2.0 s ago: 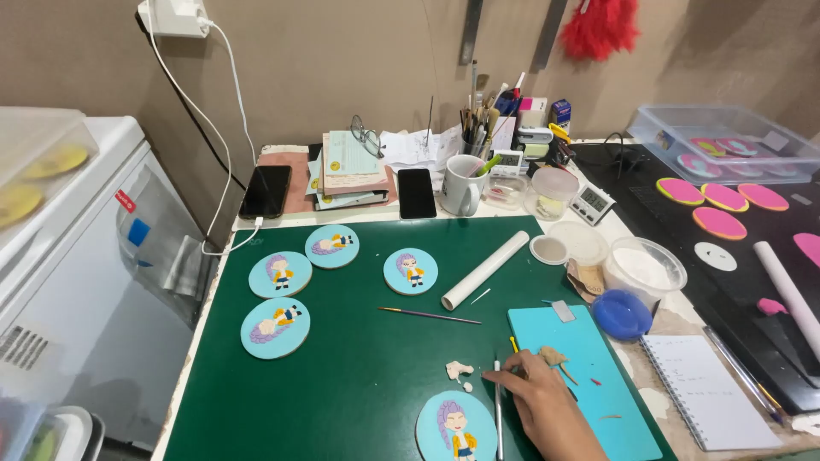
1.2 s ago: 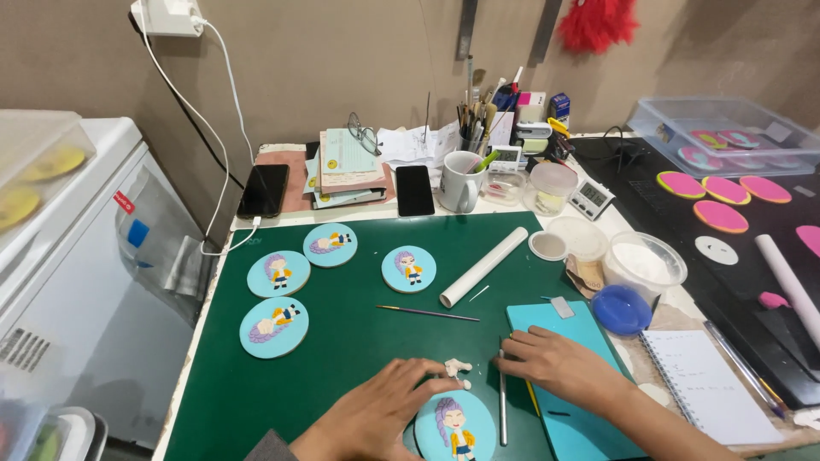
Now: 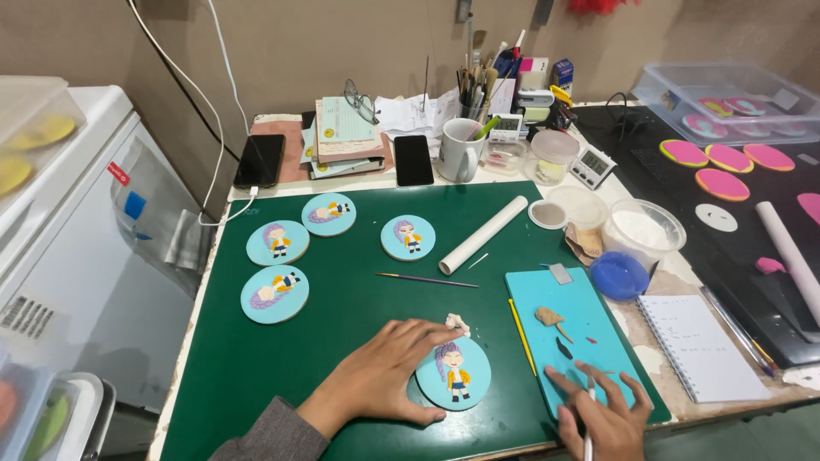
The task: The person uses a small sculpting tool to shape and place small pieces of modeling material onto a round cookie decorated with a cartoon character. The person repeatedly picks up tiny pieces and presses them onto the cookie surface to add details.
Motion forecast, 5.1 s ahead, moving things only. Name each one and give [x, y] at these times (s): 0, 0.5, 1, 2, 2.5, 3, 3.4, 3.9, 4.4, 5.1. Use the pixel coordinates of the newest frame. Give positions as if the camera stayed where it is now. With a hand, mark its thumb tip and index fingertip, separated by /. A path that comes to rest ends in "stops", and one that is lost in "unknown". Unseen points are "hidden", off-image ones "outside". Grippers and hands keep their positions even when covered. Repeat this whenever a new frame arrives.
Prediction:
silver craft knife: [589, 429] [590, 407] [592, 402] [597, 389] [595, 398] [590, 388] [594, 385] [594, 397] [597, 405] [640, 253]
left hand: [445, 416]/[463, 335] [444, 417]/[461, 336] [444, 407]/[462, 336] [446, 403]/[459, 337] [446, 389]/[458, 336] stops
right hand: [571, 400]/[555, 399] [569, 396]/[548, 386] [571, 399]/[553, 372] [558, 381]/[580, 407] [566, 396]/[546, 379] [574, 396]/[552, 389] [571, 395]/[553, 376] [572, 403]/[552, 374] [572, 400]/[552, 379] [604, 221]/[608, 242]

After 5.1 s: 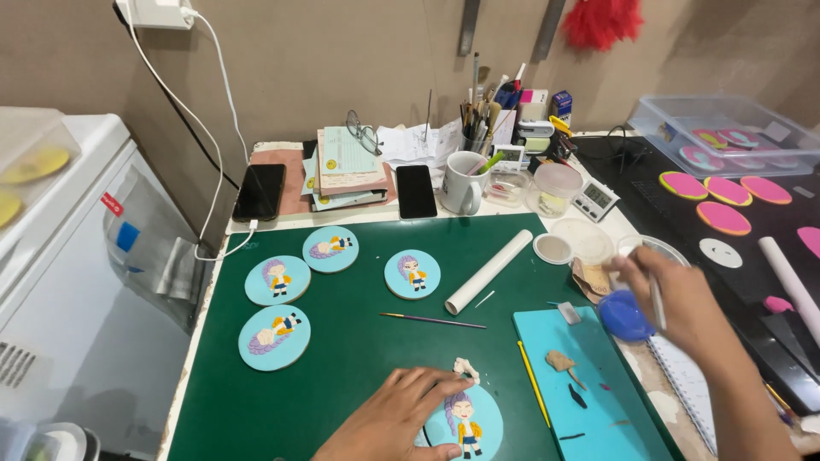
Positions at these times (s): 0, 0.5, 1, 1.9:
silver craft knife: [655, 295] [628, 197] [615, 201] [658, 367]
round blue cookie with cartoon girl: [463, 423] [465, 400] [457, 386] [464, 407]
left hand: [460, 447]/[473, 383] [455, 427]/[472, 385] [464, 391]/[461, 381] [459, 444]/[474, 386]
right hand: [616, 260]/[620, 281] [594, 216]/[634, 190] [586, 217]/[639, 188] [618, 324]/[592, 340]

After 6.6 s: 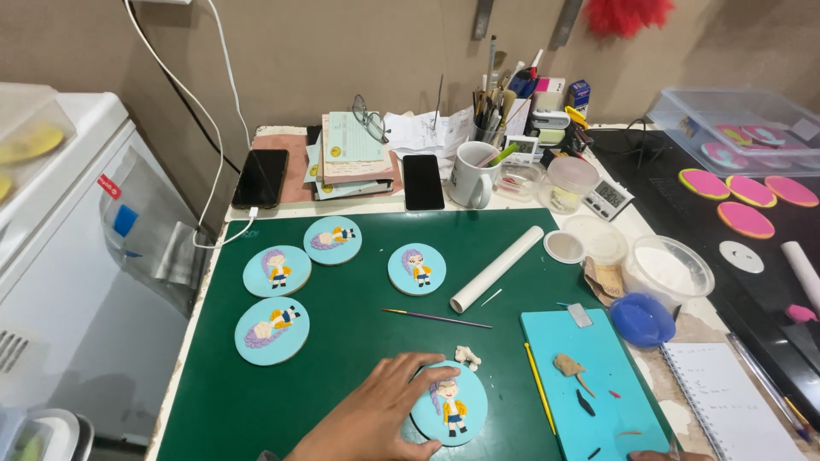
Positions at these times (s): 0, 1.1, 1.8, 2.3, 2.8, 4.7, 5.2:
silver craft knife: hidden [564, 277] [593, 287] [574, 332] [578, 323] stops
small turquoise cutting mat: [592, 385] [572, 352] stops
left hand: [437, 450]/[455, 376] [441, 444]/[457, 367] [444, 435]/[456, 363] [442, 434]/[454, 365] [442, 423]/[452, 369] [427, 405]/[436, 362] [427, 408]/[437, 364]
right hand: outside [560, 273]/[558, 272] [581, 293]/[581, 278] [571, 311]/[548, 297] outside outside unknown

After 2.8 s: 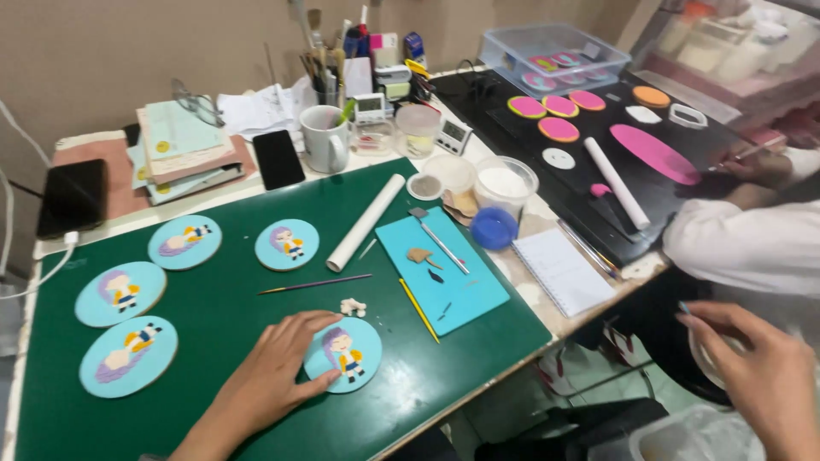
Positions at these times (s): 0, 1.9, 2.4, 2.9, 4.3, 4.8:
clear plastic bag: [698, 438] outside hidden hidden [659, 410] [659, 410]
right hand: [689, 322]/[688, 314] outside unknown

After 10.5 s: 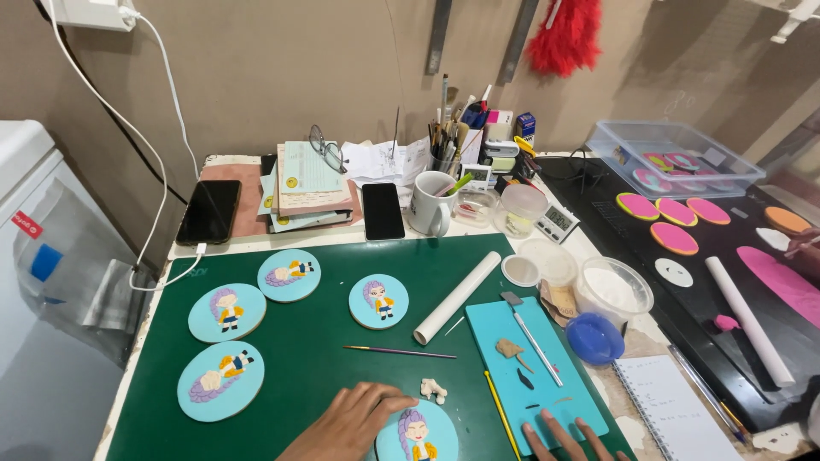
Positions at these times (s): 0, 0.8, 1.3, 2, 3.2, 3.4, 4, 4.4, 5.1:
right hand: outside/[525, 422] [546, 449]/[546, 405] outside/[541, 416] outside/[527, 410] outside/[520, 429] [510, 448]/[519, 402] [526, 447]/[527, 402] [528, 457]/[538, 401] outside/[526, 432]

